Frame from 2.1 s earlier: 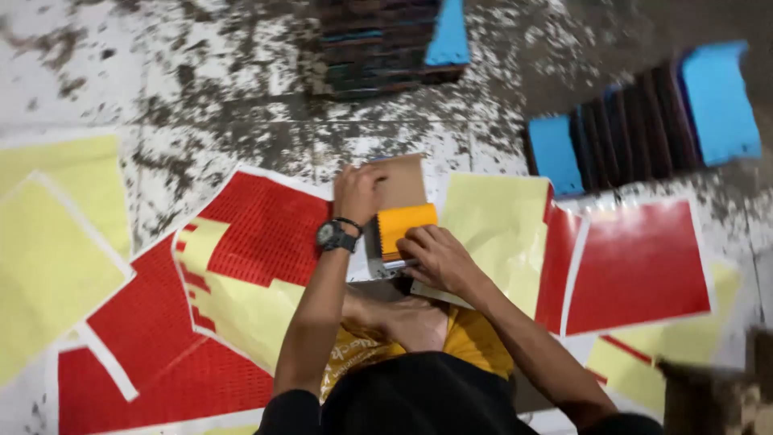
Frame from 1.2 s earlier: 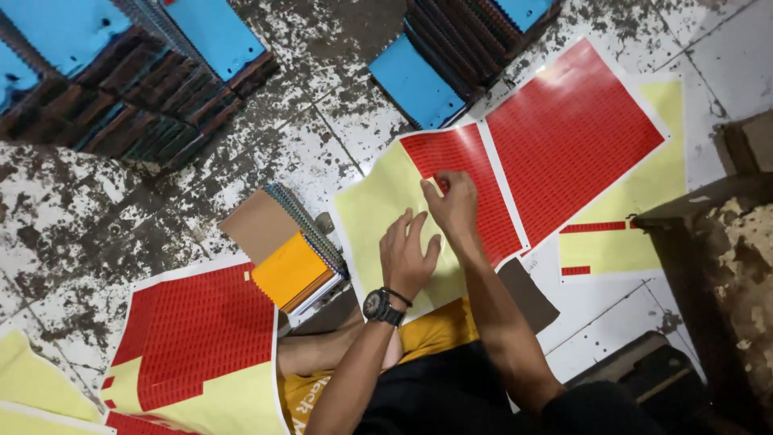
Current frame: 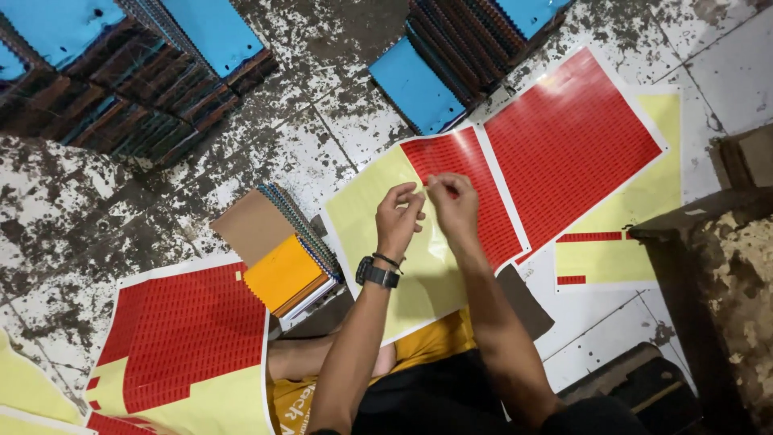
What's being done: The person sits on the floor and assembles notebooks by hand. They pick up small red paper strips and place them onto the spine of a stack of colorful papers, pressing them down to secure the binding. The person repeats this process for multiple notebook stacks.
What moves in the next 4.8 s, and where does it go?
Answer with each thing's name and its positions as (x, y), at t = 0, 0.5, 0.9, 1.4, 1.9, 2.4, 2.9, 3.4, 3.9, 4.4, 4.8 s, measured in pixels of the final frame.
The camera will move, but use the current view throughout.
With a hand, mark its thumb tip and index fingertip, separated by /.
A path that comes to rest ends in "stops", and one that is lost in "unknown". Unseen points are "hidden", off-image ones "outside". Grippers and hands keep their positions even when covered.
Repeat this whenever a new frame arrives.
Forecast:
small red sticker: (422, 186) (409, 179) (399, 160) (394, 156) (376, 163) (372, 157) (364, 158) (349, 158) (340, 170) (277, 192) (192, 224)
small red sticker: hidden hidden (422, 178) (403, 174) (385, 171) (379, 163) (367, 163) (357, 158) (349, 171) (293, 191) (210, 219)
small red sticker: hidden hidden hidden hidden (399, 189) (391, 174) (384, 174) (373, 170) (364, 183) (310, 199) (229, 223)
small red sticker: hidden hidden hidden hidden hidden hidden (400, 182) (386, 179) (375, 190) (323, 206) (244, 227)
small red sticker: hidden hidden hidden hidden hidden hidden hidden hidden (364, 224) (305, 252) (242, 275)
left hand: (422, 196)/(416, 187) (414, 194)/(407, 180) (420, 189)/(397, 162) (421, 185)/(392, 156) (405, 195)/(371, 165) (405, 190)/(369, 158) (398, 186)/(361, 161) (347, 171)/(346, 160) (335, 184)/(337, 172) (267, 214)/(275, 194) (178, 249)/(192, 223)
right hand: (429, 182)/(430, 181) (418, 182)/(427, 178) (429, 187)/(428, 174) (431, 176)/(429, 179) (412, 178)/(422, 174) (412, 177)/(416, 172) (413, 176)/(419, 168) (384, 204)/(391, 199) (409, 170)/(417, 165) (392, 173)/(396, 173) (234, 304)/(249, 286)

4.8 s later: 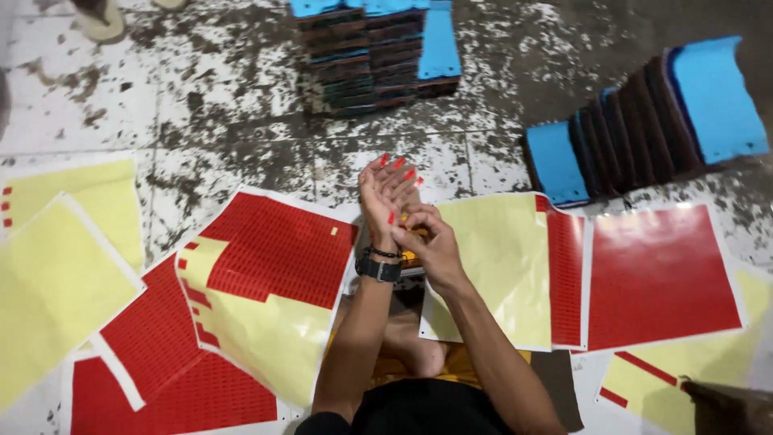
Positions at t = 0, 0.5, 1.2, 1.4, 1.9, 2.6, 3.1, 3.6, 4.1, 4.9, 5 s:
fabric swatch book: (408, 254) (393, 223) stops
small red sticker: (384, 160) hidden hidden hidden (371, 177) (367, 182) (370, 180) (371, 177) hidden hidden hidden
small red sticker: (399, 163) hidden hidden hidden hidden hidden hidden hidden hidden (372, 178) (371, 178)
left hand: (367, 171)/(380, 160) (343, 177)/(368, 185) (362, 192)/(358, 177) (365, 189)/(361, 177) (367, 185)/(358, 170) (361, 194)/(361, 170) (363, 191)/(360, 170) (371, 183)/(362, 174) (350, 190)/(339, 167) (356, 188)/(354, 169) (360, 187)/(357, 170)
right hand: (394, 231)/(405, 226) (380, 194)/(380, 188) (375, 185)/(375, 184) (375, 184)/(376, 184) (381, 176)/(383, 175) (375, 187)/(372, 182) (377, 185)/(377, 185) stops

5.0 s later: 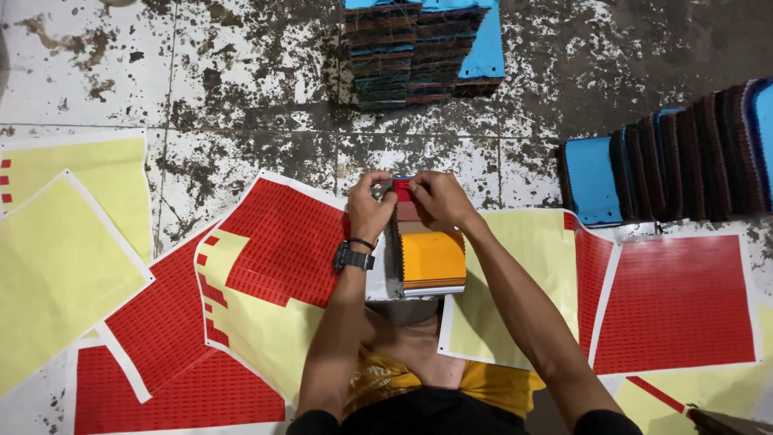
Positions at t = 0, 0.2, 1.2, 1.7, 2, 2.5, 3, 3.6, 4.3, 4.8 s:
small red sticker: hidden hidden (406, 201) (403, 185) (402, 185) hidden hidden hidden hidden hidden
small red sticker: hidden hidden hidden hidden hidden hidden (411, 202) (404, 187) hidden hidden
small red sticker: hidden hidden (380, 231) hidden hidden hidden hidden hidden hidden (409, 208)
left hand: (391, 196)/(390, 178) (402, 189)/(392, 177) (388, 188)/(390, 171) (394, 197)/(392, 177) (402, 189)/(395, 177) (389, 187)/(383, 174) (409, 164)/(415, 160) (395, 196)/(391, 179) (386, 190)/(379, 177) (402, 159)/(415, 156)
right hand: (412, 192)/(411, 194) (411, 194)/(411, 192) (415, 203)/(412, 196) (411, 187)/(409, 190) (409, 191)/(406, 192) (416, 184)/(419, 187) (413, 207)/(406, 203) (412, 191)/(410, 192) (414, 184)/(421, 190) (412, 213)/(407, 206)

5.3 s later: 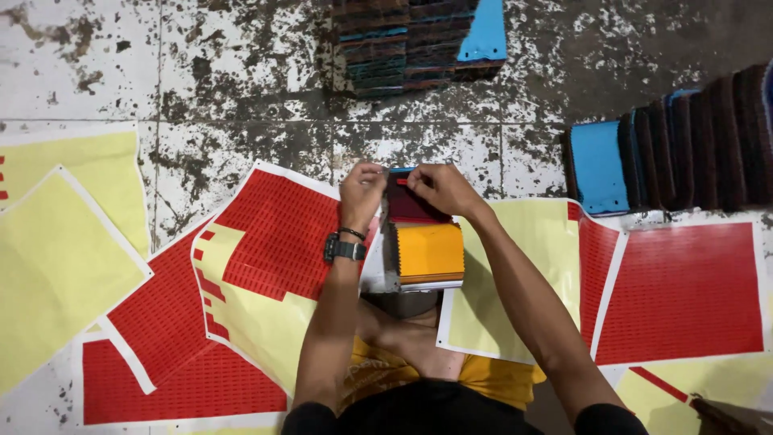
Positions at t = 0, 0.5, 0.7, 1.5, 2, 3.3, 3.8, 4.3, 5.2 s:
left hand: (382, 182)/(380, 170) (399, 185)/(386, 173) (398, 188)/(382, 171) (392, 187)/(402, 187) (377, 182)/(394, 184) (406, 197)/(413, 182) (573, 279)/(584, 257) (576, 322)/(572, 295) (574, 233)/(570, 229)
right hand: (411, 188)/(410, 187) (419, 182)/(416, 164) (421, 178)/(424, 181) (431, 226)/(406, 186) (419, 196)/(416, 180) (467, 279)/(467, 254) (563, 286)/(603, 260) (569, 227)/(578, 230) (597, 237)/(597, 228)

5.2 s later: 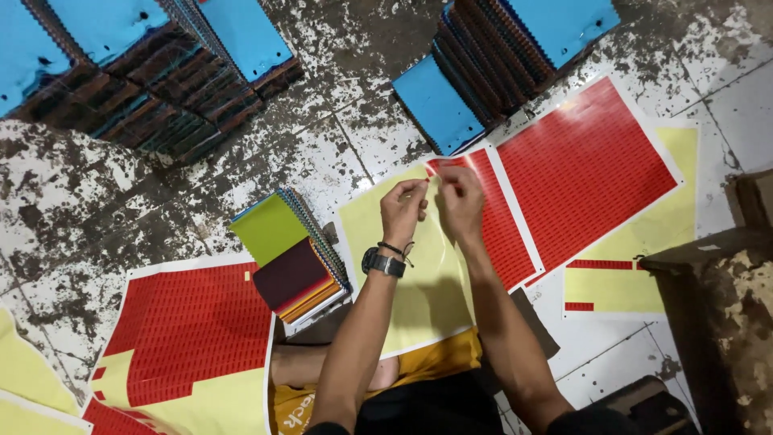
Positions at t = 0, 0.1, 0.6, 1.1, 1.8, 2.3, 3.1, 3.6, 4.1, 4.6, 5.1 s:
small red sticker: (428, 180) (421, 178) (411, 178) (393, 163) (398, 148) (342, 155) hidden hidden hidden hidden (221, 243)
small red sticker: hidden hidden hidden (410, 176) (415, 152) (353, 153) hidden hidden hidden hidden hidden
small red sticker: hidden hidden hidden (428, 166) (422, 173) (375, 176) hidden hidden hidden hidden hidden
small red sticker: hidden hidden hidden hidden hidden (392, 194) (178, 282) (224, 238) (228, 228) (237, 225) hidden
left hand: (424, 186)/(423, 183) (419, 183)/(418, 180) (416, 189)/(411, 180) (410, 183)/(392, 165) (424, 179)/(396, 148) (380, 195)/(341, 156) (155, 288)/(183, 273) (206, 264)/(192, 250) (227, 238)/(214, 230) (220, 245)/(194, 228) (217, 256)/(202, 229)
right hand: (439, 182)/(435, 173) (427, 176)/(439, 166) (430, 178)/(430, 176) (424, 174)/(431, 167) (430, 173)/(426, 170) (401, 189)/(400, 188) (193, 279)/(183, 276) (233, 237)/(235, 236) (244, 229)/(250, 229) (252, 225)/(248, 223) (234, 241)/(232, 238)

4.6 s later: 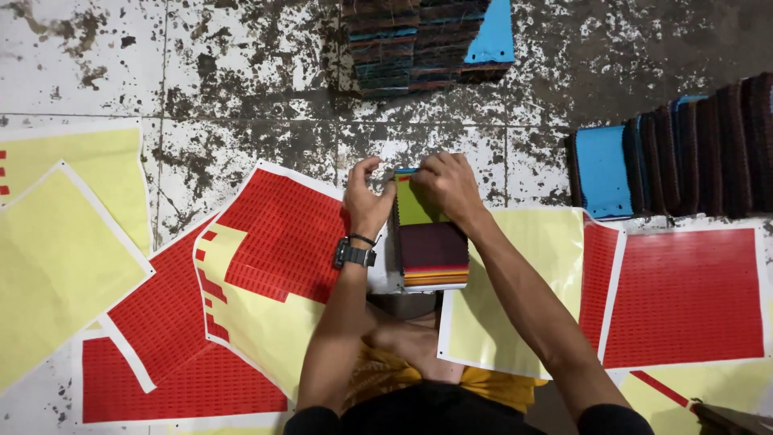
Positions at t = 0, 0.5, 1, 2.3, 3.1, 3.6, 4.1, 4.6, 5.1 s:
left hand: (390, 187)/(379, 160) (395, 196)/(399, 166) (402, 188)/(395, 178) (390, 186)/(387, 171) (387, 180)/(381, 164) (390, 174)/(391, 161) (405, 183)/(394, 175) (397, 184)/(388, 168) (395, 175)/(412, 178)
right hand: (415, 184)/(416, 180) (413, 191)/(409, 187) (412, 185)/(409, 185) (416, 186)/(413, 188) (425, 185)/(423, 181) (417, 194)/(413, 191) (413, 182)/(415, 184) (425, 179)/(428, 180) (431, 222)/(418, 180)

